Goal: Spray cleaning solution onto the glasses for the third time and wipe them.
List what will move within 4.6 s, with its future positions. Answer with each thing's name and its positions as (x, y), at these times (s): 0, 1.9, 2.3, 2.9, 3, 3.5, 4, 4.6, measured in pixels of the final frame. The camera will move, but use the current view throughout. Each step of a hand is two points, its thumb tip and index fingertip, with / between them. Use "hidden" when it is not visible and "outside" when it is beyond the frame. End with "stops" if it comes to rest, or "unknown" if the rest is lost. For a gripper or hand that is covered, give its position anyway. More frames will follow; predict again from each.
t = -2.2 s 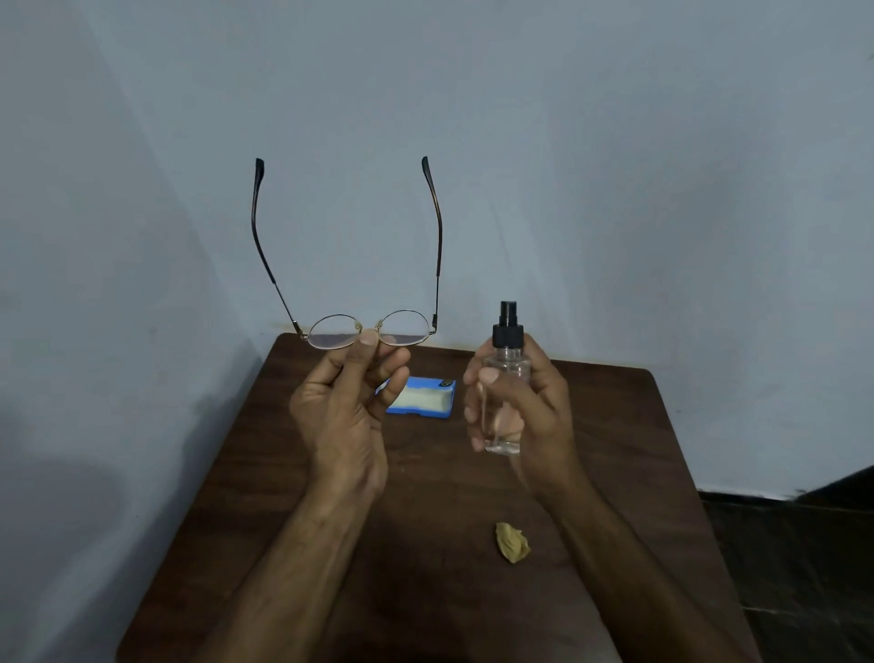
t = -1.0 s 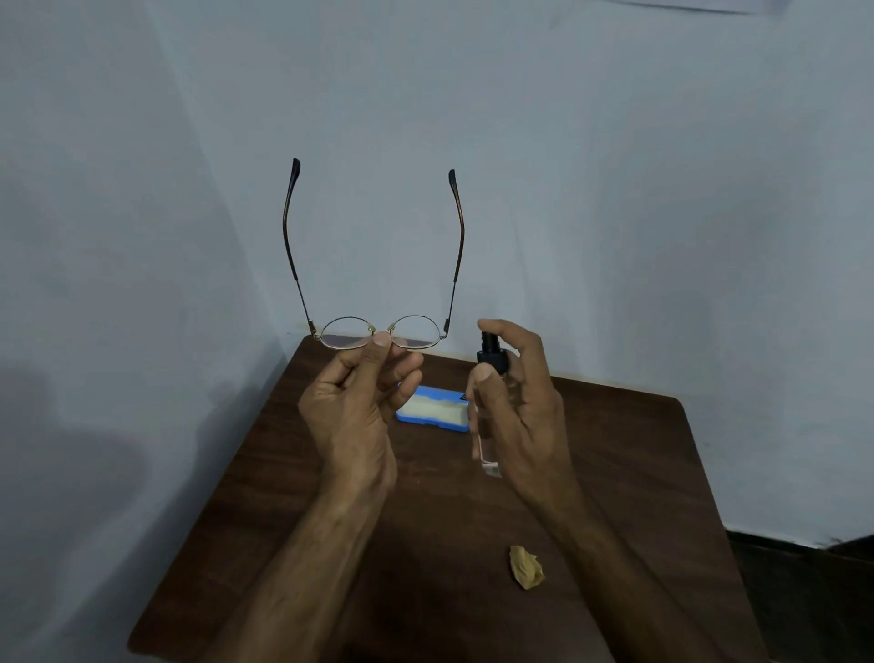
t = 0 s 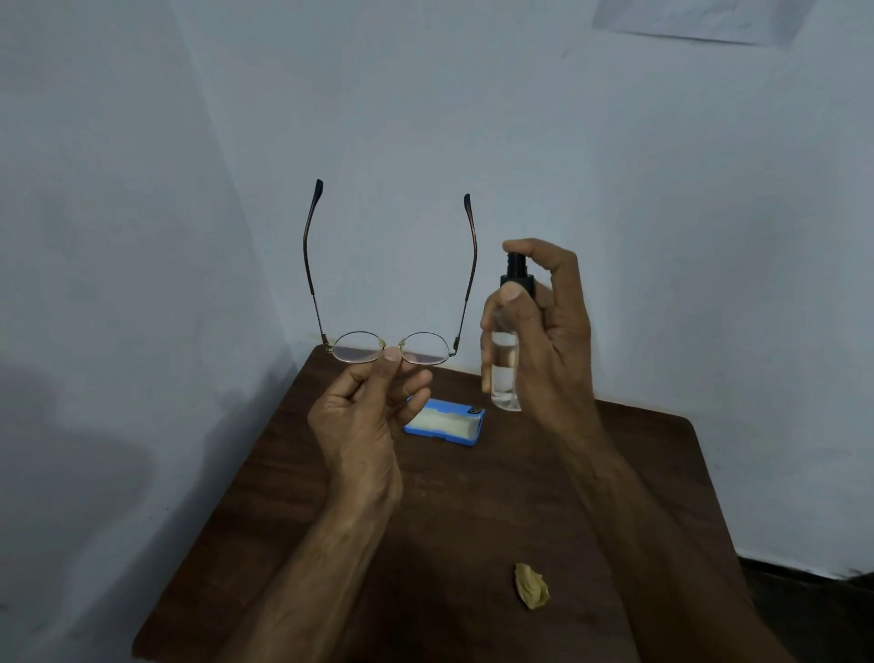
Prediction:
wire-frame eyeglasses: (392, 346) hidden hidden (399, 374) (417, 379) (444, 404) (451, 410) (454, 411)
clear spray bottle with black nozzle: (508, 339) (351, 399) (363, 357) (381, 360) (394, 376) (568, 516) (577, 529) (574, 523)
yellow wiping cloth: (531, 585) (531, 585) (531, 585) (531, 585) (531, 585) (531, 585) (531, 585) (516, 573)
right hand: (511, 282)/(512, 248) (388, 341)/(383, 326) (401, 299)/(393, 280) (422, 304)/(423, 280) (447, 322)/(446, 299) (591, 507)/(589, 501) (576, 529)/(600, 513) (517, 570)/(518, 563)

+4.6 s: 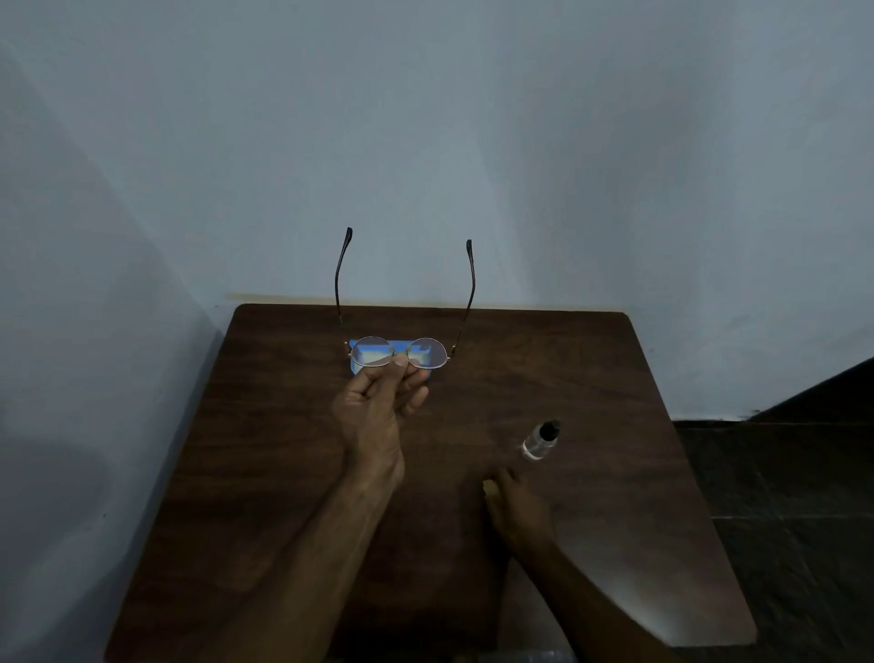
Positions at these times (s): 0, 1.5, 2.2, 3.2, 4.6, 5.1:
wire-frame eyeglasses: (400, 351) (410, 364) (400, 348) (402, 346) (401, 345) (385, 328)
yellow wiping cloth: (488, 488) (486, 255) (460, 346) (462, 344) (516, 305) (355, 342)
right hand: (488, 485)/(488, 477) (481, 268)/(500, 249) (449, 360)/(480, 326) (449, 352)/(492, 311) (506, 313)/(534, 291) (369, 350)/(372, 298)

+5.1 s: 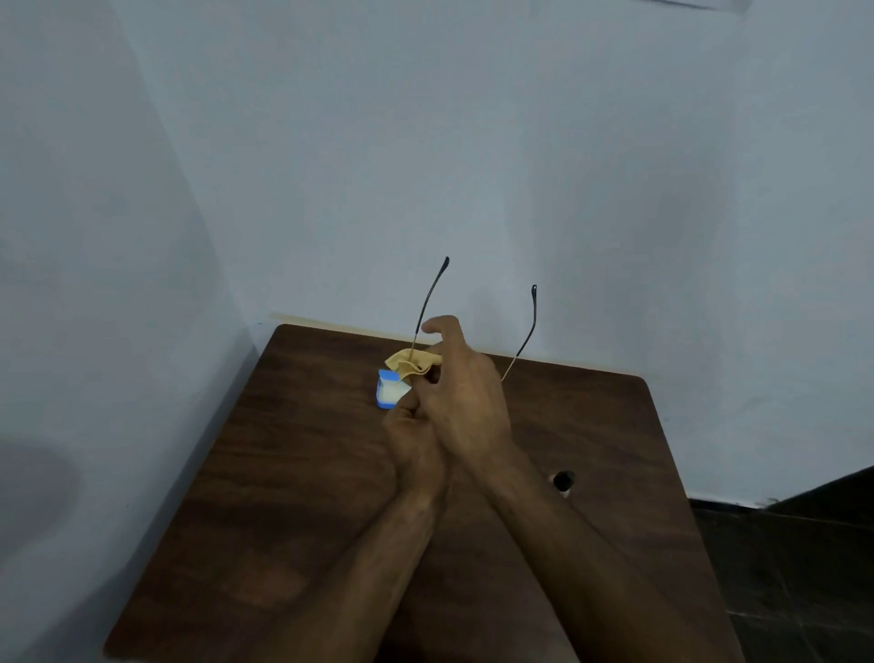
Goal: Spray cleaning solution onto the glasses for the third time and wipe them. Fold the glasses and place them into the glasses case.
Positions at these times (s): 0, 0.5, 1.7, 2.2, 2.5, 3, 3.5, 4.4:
wire-frame eyeglasses: (426, 358) (424, 392) (433, 398) (435, 402) (441, 406) (450, 412) (421, 394) (418, 410)
yellow wiping cloth: (411, 362) (403, 337) (414, 339) (415, 352) (423, 337) (438, 312) (446, 321) (497, 531)
left hand: (433, 401)/(444, 397) (441, 415)/(450, 413) (442, 424)/(447, 431) (451, 425)/(454, 435) unknown
right hand: (413, 374)/(422, 329) (392, 334)/(451, 282) (406, 335)/(472, 286) (408, 339)/(467, 299) unknown

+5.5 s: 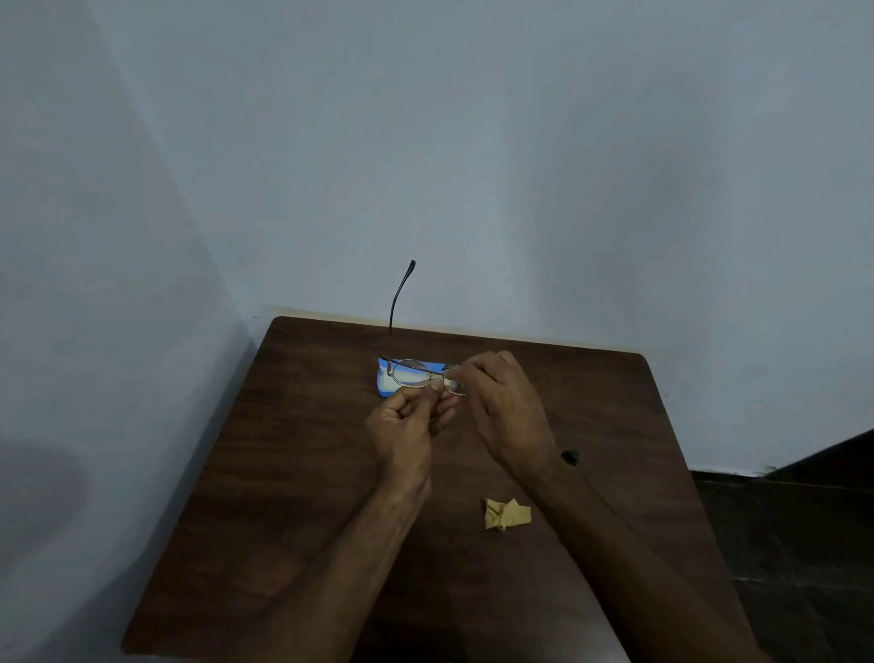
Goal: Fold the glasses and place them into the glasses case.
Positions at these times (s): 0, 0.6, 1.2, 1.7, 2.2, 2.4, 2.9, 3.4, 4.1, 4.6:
wire-frame eyeglasses: (432, 376) (432, 373) (404, 362) (400, 372) (402, 390) (411, 392) (430, 384) (432, 386) (432, 376) (426, 386)
left hand: (438, 387)/(440, 384) (434, 384)/(437, 385) (404, 372)/(409, 372) (401, 377)/(405, 378) (402, 399)/(409, 399) (416, 400)/(419, 403) (369, 388)/(370, 381) (388, 386)/(385, 375) (396, 391)/(393, 361) (396, 390)/(392, 359)
right hand: (468, 385)/(454, 374) (462, 308)/(428, 277) (468, 354)/(458, 337) (456, 389)/(455, 354) (445, 405)/(440, 392) (453, 400)/(450, 390) (461, 394)/(460, 390) (460, 389)/(458, 387) (459, 374)/(458, 376) (451, 383)/(453, 386)

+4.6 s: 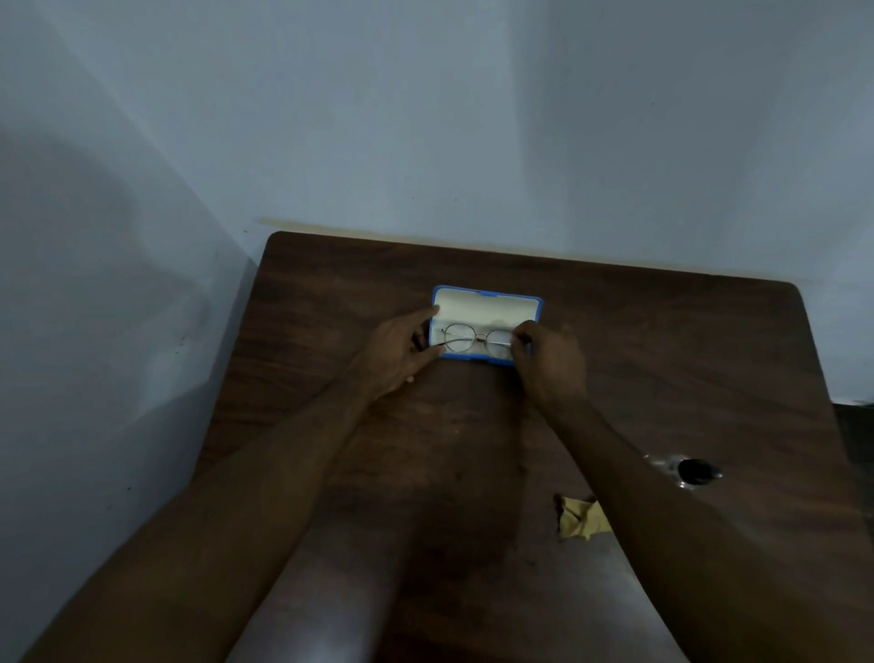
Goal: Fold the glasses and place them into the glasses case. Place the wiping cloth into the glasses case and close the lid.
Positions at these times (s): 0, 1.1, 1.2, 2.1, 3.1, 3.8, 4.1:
yellow wiping cloth: (582, 517) (582, 517) (582, 517) (572, 521) (562, 512) (556, 479) (552, 473)
left hand: (441, 347)/(434, 300) (441, 353)/(426, 311) (438, 360)/(419, 317) (525, 512)/(530, 485) (577, 493)/(584, 457) (522, 462)/(535, 449) (542, 474)/(542, 453)
right hand: (518, 338)/(519, 340) (519, 358)/(524, 337) (519, 374)/(524, 353) (581, 538)/(582, 531) (592, 588)/(584, 471) (571, 511)/(569, 478) (568, 493)/(570, 464)

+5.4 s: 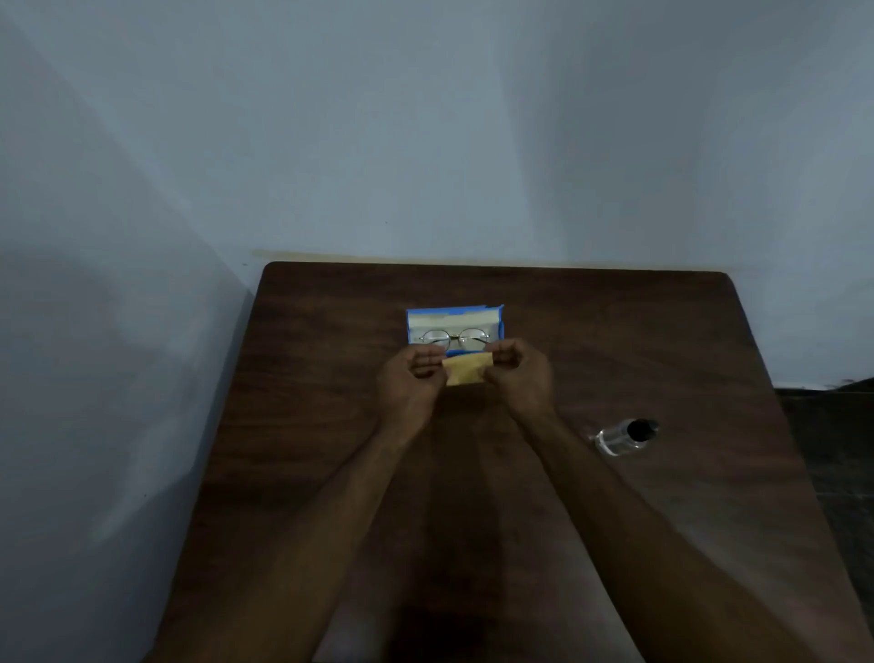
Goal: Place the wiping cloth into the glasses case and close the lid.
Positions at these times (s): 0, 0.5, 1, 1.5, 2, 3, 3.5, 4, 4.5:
yellow wiping cloth: (467, 368) (454, 337) (456, 339) (456, 339) hidden hidden hidden hidden hidden
blue glasses case: (455, 329) (455, 329) (455, 329) (455, 329) (457, 340) (437, 317) (418, 286) stops
left hand: (445, 374)/(441, 351) (438, 341)/(433, 325) (433, 346)/(435, 338) (402, 310)/(390, 311) (416, 330)/(410, 315) (398, 320)/(386, 300) (381, 283)/(368, 268) (391, 317)/(360, 291) (461, 416)/(440, 372)
right hand: (484, 376)/(486, 353) (473, 338)/(473, 333) (478, 346)/(480, 336) (520, 312)/(517, 318) (491, 321)/(505, 327) (478, 309)/(483, 306) (459, 286)/(459, 279) (454, 306)/(465, 292) (506, 444)/(517, 421)

